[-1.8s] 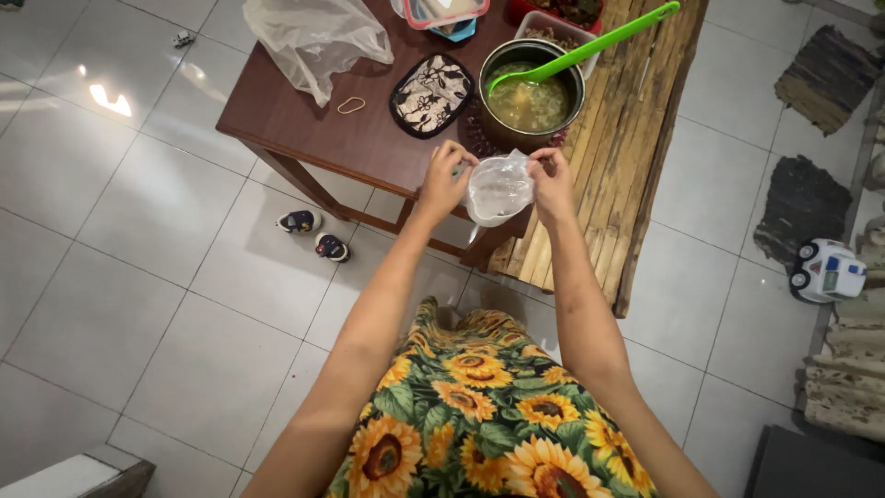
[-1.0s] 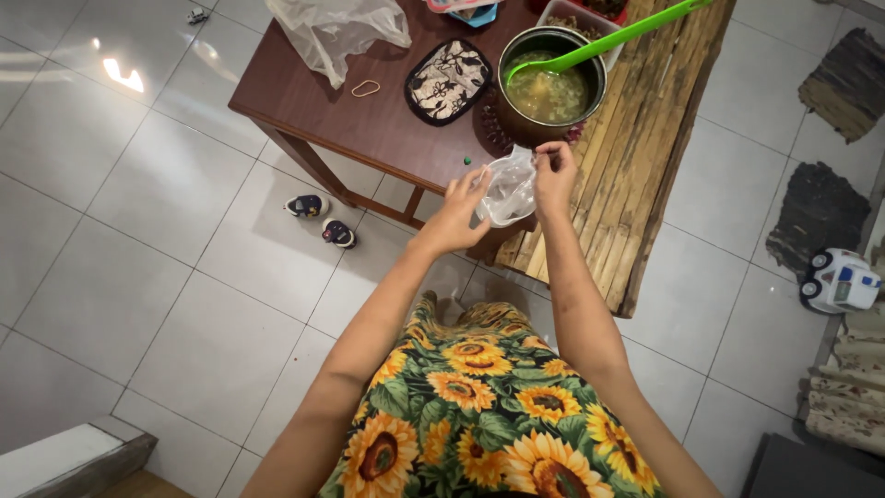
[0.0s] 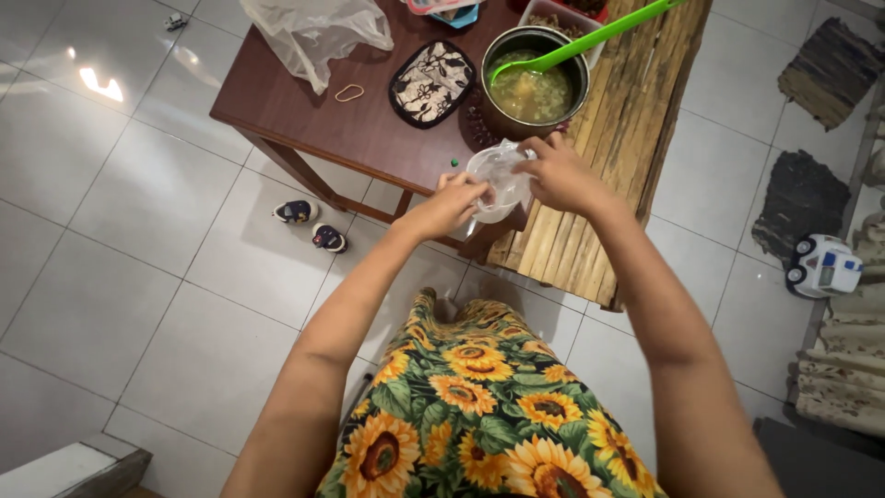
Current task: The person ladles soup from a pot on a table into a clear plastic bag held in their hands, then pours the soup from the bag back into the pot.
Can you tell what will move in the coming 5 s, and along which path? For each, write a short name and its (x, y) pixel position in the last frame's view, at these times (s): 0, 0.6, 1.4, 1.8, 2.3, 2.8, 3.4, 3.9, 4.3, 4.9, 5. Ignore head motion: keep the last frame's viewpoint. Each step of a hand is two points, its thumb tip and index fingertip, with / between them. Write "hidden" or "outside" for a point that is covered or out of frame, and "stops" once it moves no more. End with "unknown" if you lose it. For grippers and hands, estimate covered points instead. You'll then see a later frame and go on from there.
clear plastic cup lined with a plastic bag: (498, 183) (505, 181) (504, 182) (497, 186) (502, 189) (504, 195) (485, 189) (474, 153) (478, 134) stops
green plastic ladle: (574, 48) (574, 48) (574, 48) (574, 48) (574, 48) (574, 48) (574, 48) (584, 27) (599, 23) (601, 4) (600, 5)
left hand: (479, 212)/(491, 202) (495, 216)/(492, 201) (498, 221)/(479, 213) (479, 206)/(488, 173) (502, 200)/(485, 155) (520, 229)/(482, 165) (510, 216)/(455, 176) (499, 171)/(438, 146) (504, 151)/(444, 128) stops
right hand: (536, 183)/(514, 173) (539, 180)/(542, 176) (537, 204)/(531, 193) (520, 189)/(519, 160) (521, 188)/(520, 155) (525, 194)/(522, 158) (615, 47)/(650, 24) (577, 39)/(572, 35) (562, 41)/(559, 41) (552, 2)/(543, 4) (553, 1)/(545, 2)

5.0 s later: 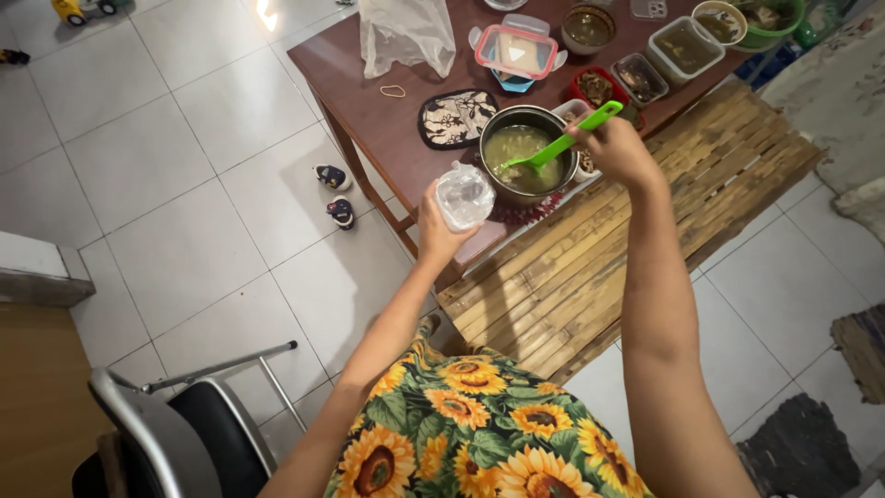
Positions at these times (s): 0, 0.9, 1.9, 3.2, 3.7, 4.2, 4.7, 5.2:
clear plastic cup lined with a plastic bag: (465, 196) (457, 195) (449, 183) (436, 182) (441, 187) (426, 191) (426, 201) (433, 201)
green plastic ladle: (559, 145) (551, 182) (579, 188) (459, 228) (474, 222) (531, 186) (512, 184) (511, 189)
left hand: (483, 223)/(436, 179) (478, 220)/(429, 179) (468, 209)/(422, 161) (464, 202)/(416, 164) (470, 205)/(419, 168) (457, 213)/(396, 178) (454, 220)/(398, 191) (463, 218)/(404, 193)
right hand: (572, 132)/(570, 130) (579, 183)/(568, 182) (643, 183)/(627, 183) (484, 270)/(469, 252) (492, 260)/(488, 248) (547, 213)/(542, 198) (535, 208)/(509, 197) (538, 223)/(516, 207)

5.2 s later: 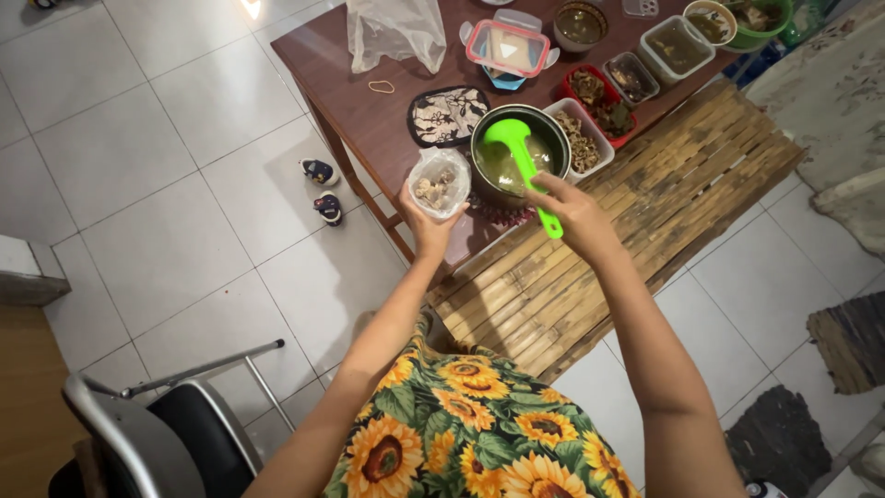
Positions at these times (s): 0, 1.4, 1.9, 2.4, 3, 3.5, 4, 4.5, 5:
clear plastic cup lined with a plastic bag: (438, 185) (457, 167) (459, 157) stops
green plastic ladle: (527, 170) (581, 161) (602, 152) (609, 147) (606, 146) (594, 161) (589, 132) (532, 133) (517, 143)
left hand: (468, 204)/(409, 176) (449, 205)/(418, 163) (436, 176)/(425, 166) (442, 171)/(433, 166) stops
right hand: (545, 209)/(524, 192) (635, 146)/(622, 147) (653, 153)/(644, 151) (667, 149)/(656, 148) (666, 149)/(652, 149) (647, 160)/(634, 159) (654, 126)/(644, 126) (581, 124)/(568, 127) (546, 158)/(539, 154)

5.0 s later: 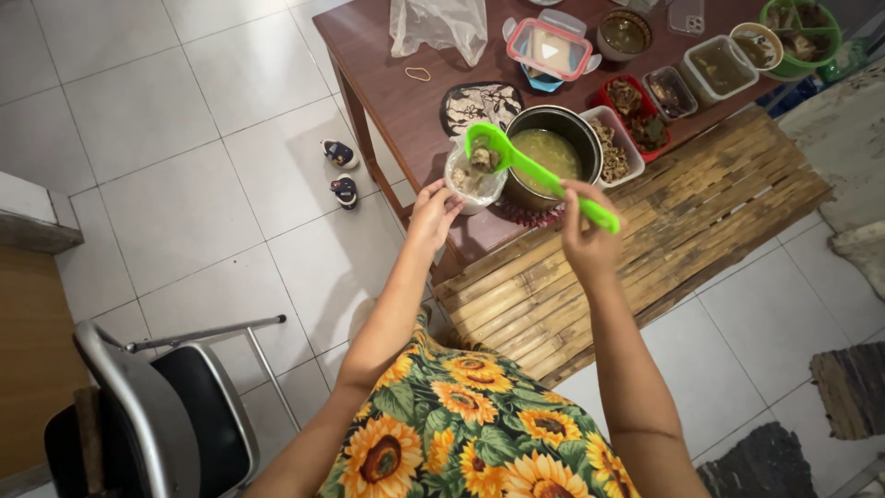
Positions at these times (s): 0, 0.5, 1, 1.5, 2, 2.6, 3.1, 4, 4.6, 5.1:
green plastic ladle: (538, 173) (502, 204) (567, 171) (578, 162) (574, 155) (603, 165) (585, 191) (616, 182) stops
right hand: (567, 191)/(559, 187) (521, 257)/(505, 241) (594, 206)/(588, 199) (579, 199)/(573, 176) (575, 185)/(570, 159) (642, 148)/(626, 151) (632, 190)/(618, 187) (677, 191)/(664, 188) (675, 188)/(659, 186) (681, 184)/(670, 181)

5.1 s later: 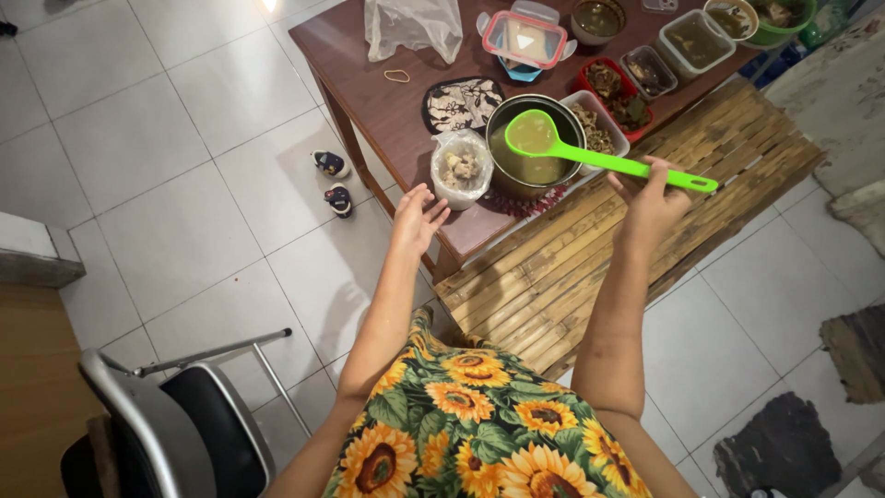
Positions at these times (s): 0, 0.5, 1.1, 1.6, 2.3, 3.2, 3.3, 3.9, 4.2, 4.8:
green plastic ladle: (602, 160) (558, 159) (554, 156) (538, 155) (528, 156) (522, 156) (521, 153) (548, 142) (551, 142) (557, 166)
left hand: (427, 192)/(424, 183) (424, 191)/(421, 183) (419, 191)/(416, 183) (411, 186)/(415, 183) (393, 181)/(401, 178) stops
right hand: (664, 161)/(653, 160) (619, 153)/(606, 154) (609, 154)/(593, 155) (583, 159)/(570, 156) (550, 180)/(542, 170) (531, 182)/(510, 162) (522, 171)/(509, 152) (562, 110)/(564, 120) (572, 113)/(573, 113) (606, 155)/(596, 158)

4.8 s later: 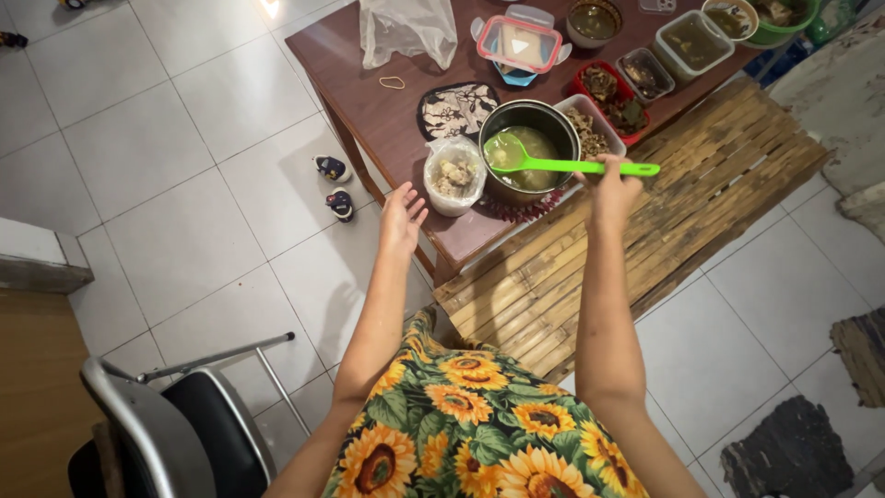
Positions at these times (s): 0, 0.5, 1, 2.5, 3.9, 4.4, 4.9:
green plastic ladle: (563, 165) (581, 170) (595, 169) (546, 156) (533, 171) (545, 150) (504, 129)
right hand: (612, 153)/(602, 157) (641, 169)/(627, 168) (659, 169)/(645, 167) (600, 147)/(581, 149) (561, 186)/(555, 180) (548, 176)/(537, 158) (492, 131)/(498, 124)

